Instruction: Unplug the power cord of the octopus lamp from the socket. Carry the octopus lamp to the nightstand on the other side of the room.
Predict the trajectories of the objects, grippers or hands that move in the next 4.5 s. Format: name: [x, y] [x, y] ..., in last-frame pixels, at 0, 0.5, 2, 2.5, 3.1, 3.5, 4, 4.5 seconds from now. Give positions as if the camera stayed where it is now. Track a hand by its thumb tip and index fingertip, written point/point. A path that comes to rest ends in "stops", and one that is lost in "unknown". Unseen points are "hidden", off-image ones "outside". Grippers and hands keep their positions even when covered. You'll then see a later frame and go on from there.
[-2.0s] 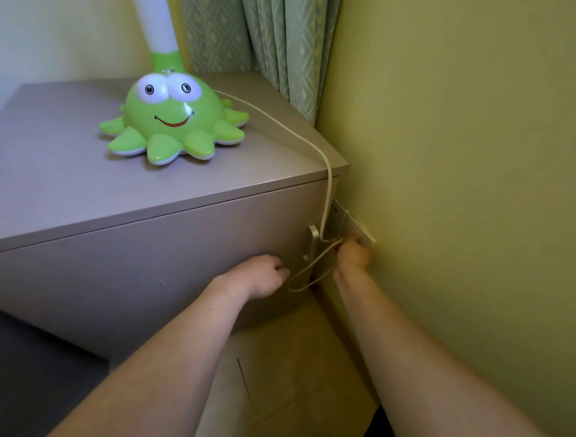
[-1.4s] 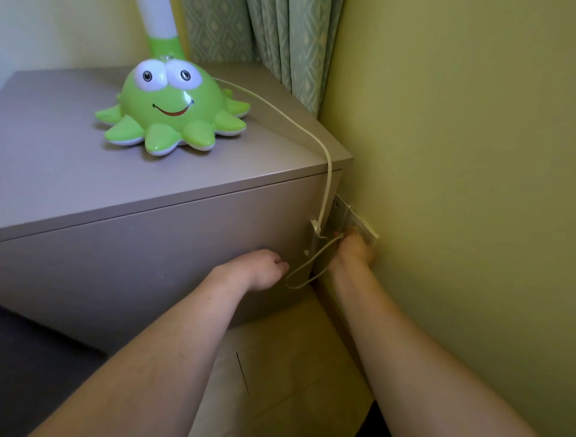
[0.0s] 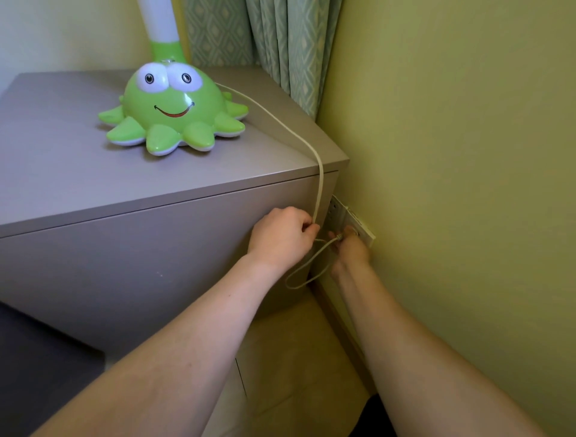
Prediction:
green octopus desk lamp: [172, 99] [172, 99] [172, 99] [172, 99] [208, 127] [211, 132] [234, 193] hidden
white power plug with cord: [345, 235] [343, 236] hidden hidden outside outside hidden hidden

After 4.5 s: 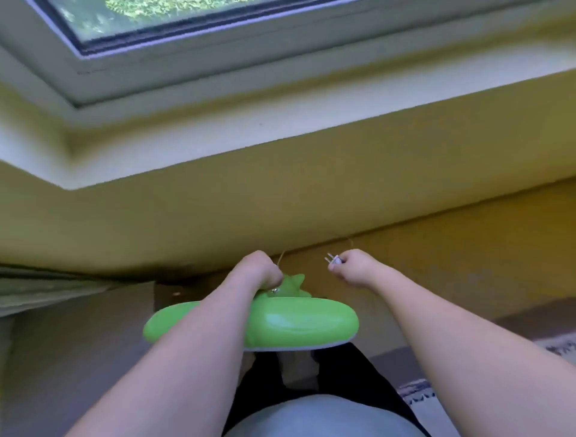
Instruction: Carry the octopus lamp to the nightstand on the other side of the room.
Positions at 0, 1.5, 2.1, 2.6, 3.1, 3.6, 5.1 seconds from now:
green octopus desk lamp: [281, 302] outside outside outside outside outside outside
white power plug with cord: [336, 260] outside outside outside outside outside hidden
left hand: [272, 278]/[267, 280] outside outside outside outside outside unknown
right hand: [329, 265]/[333, 272] outside outside outside outside outside unknown

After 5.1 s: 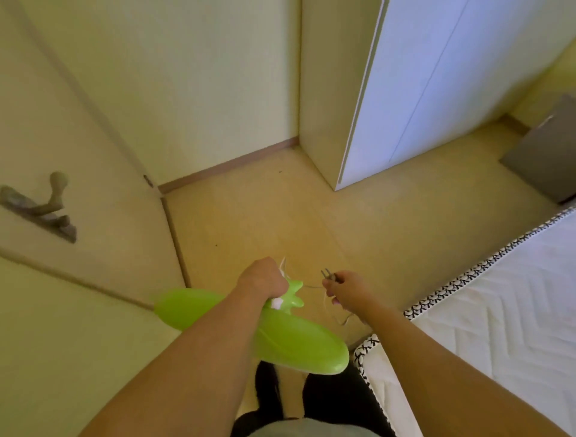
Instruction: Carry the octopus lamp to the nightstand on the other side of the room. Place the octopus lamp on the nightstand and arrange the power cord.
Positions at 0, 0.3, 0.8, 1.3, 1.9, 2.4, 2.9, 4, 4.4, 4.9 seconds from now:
green octopus desk lamp: [277, 311] [313, 243] [378, 175] [436, 129] [538, 89] outside outside outside outside outside
white power plug with cord: [330, 277] [365, 225] [433, 166] [500, 129] outside outside outside outside outside outside
left hand: [277, 285]/[273, 276] [320, 219]/[315, 214] [390, 155]/[386, 154] [456, 110]/[451, 115] [555, 69]/[548, 76] outside outside outside outside outside
right hand: [326, 281]/[327, 289] [359, 227]/[358, 233] [428, 166]/[423, 170] [494, 128]/[487, 134] outside outside outside outside outside outside

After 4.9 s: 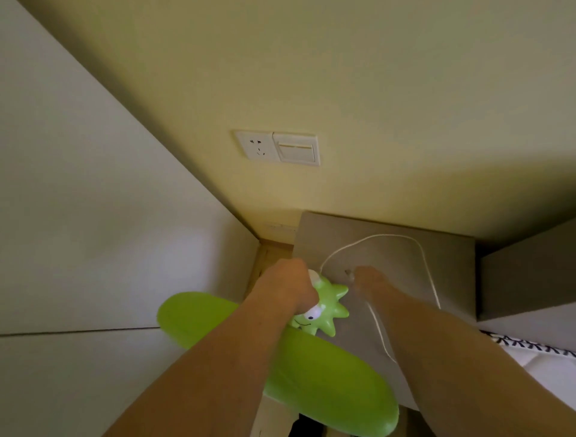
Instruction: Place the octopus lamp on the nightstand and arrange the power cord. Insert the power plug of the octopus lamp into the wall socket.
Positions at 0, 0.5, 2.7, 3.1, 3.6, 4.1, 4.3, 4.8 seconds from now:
green octopus desk lamp: [309, 317] [311, 311] [310, 305] stops
white power plug with cord: [352, 274] [351, 274] [370, 259] [366, 171] [67, 120] [69, 243] [83, 262] [135, 274]
left hand: [306, 298]/[302, 277] [302, 281]/[300, 281] [377, 262]/[369, 266] [371, 183]/[371, 179] [92, 133]/[74, 131] [80, 247]/[66, 255] [92, 264]/[81, 273] [138, 275]/[134, 281]
right hand: [350, 278]/[354, 278] [351, 273]/[354, 276] [438, 311]/[442, 289] [448, 271]/[448, 242] [236, 209]/[251, 169] [106, 287]/[119, 258] [108, 329]/[115, 308] [177, 340]/[184, 325]

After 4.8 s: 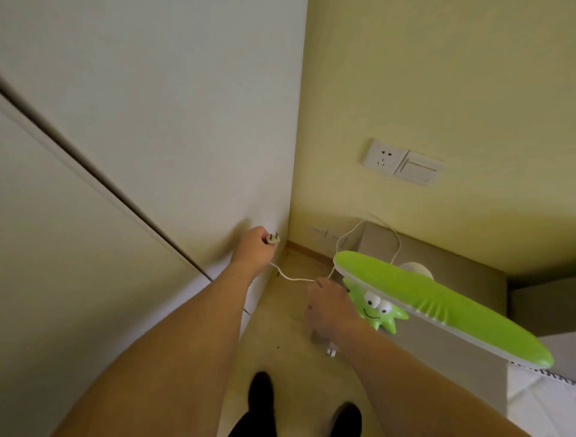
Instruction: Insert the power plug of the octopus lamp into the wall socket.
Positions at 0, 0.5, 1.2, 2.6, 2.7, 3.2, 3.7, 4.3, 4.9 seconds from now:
white power plug with cord: [273, 239] [286, 265] [296, 252] [313, 236] [313, 236] [315, 232] [315, 230] [315, 233] [314, 235]
left hand: [275, 241]/[270, 245] [287, 264]/[285, 269] [298, 252]/[298, 254] [314, 233]/[317, 238] [314, 233]/[317, 237] [315, 232]/[318, 233] [315, 230]/[316, 229] [316, 231]/[319, 230] [308, 231]/[307, 231]
right hand: [313, 304]/[309, 294] [310, 284]/[309, 269] [317, 259]/[315, 238] [331, 250]/[335, 235] [331, 251]/[334, 233] [336, 255]/[337, 234] [335, 257]/[338, 233] [332, 255]/[337, 234] [323, 249]/[329, 230]

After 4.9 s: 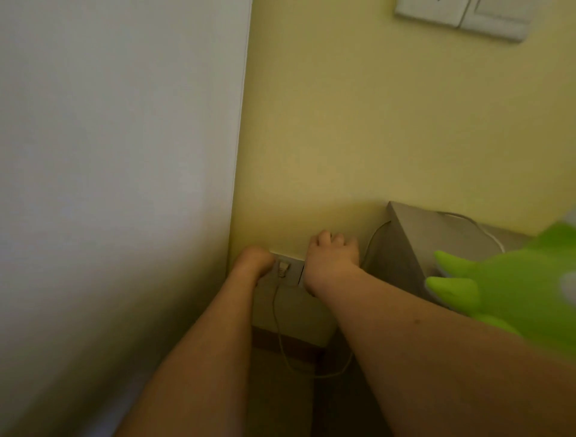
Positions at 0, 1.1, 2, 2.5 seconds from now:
green octopus desk lamp: [522, 288] [522, 288] [575, 310] outside
left hand: [270, 258]/[267, 265] [452, 204]/[419, 187] outside outside
right hand: [315, 271]/[319, 231] outside outside outside

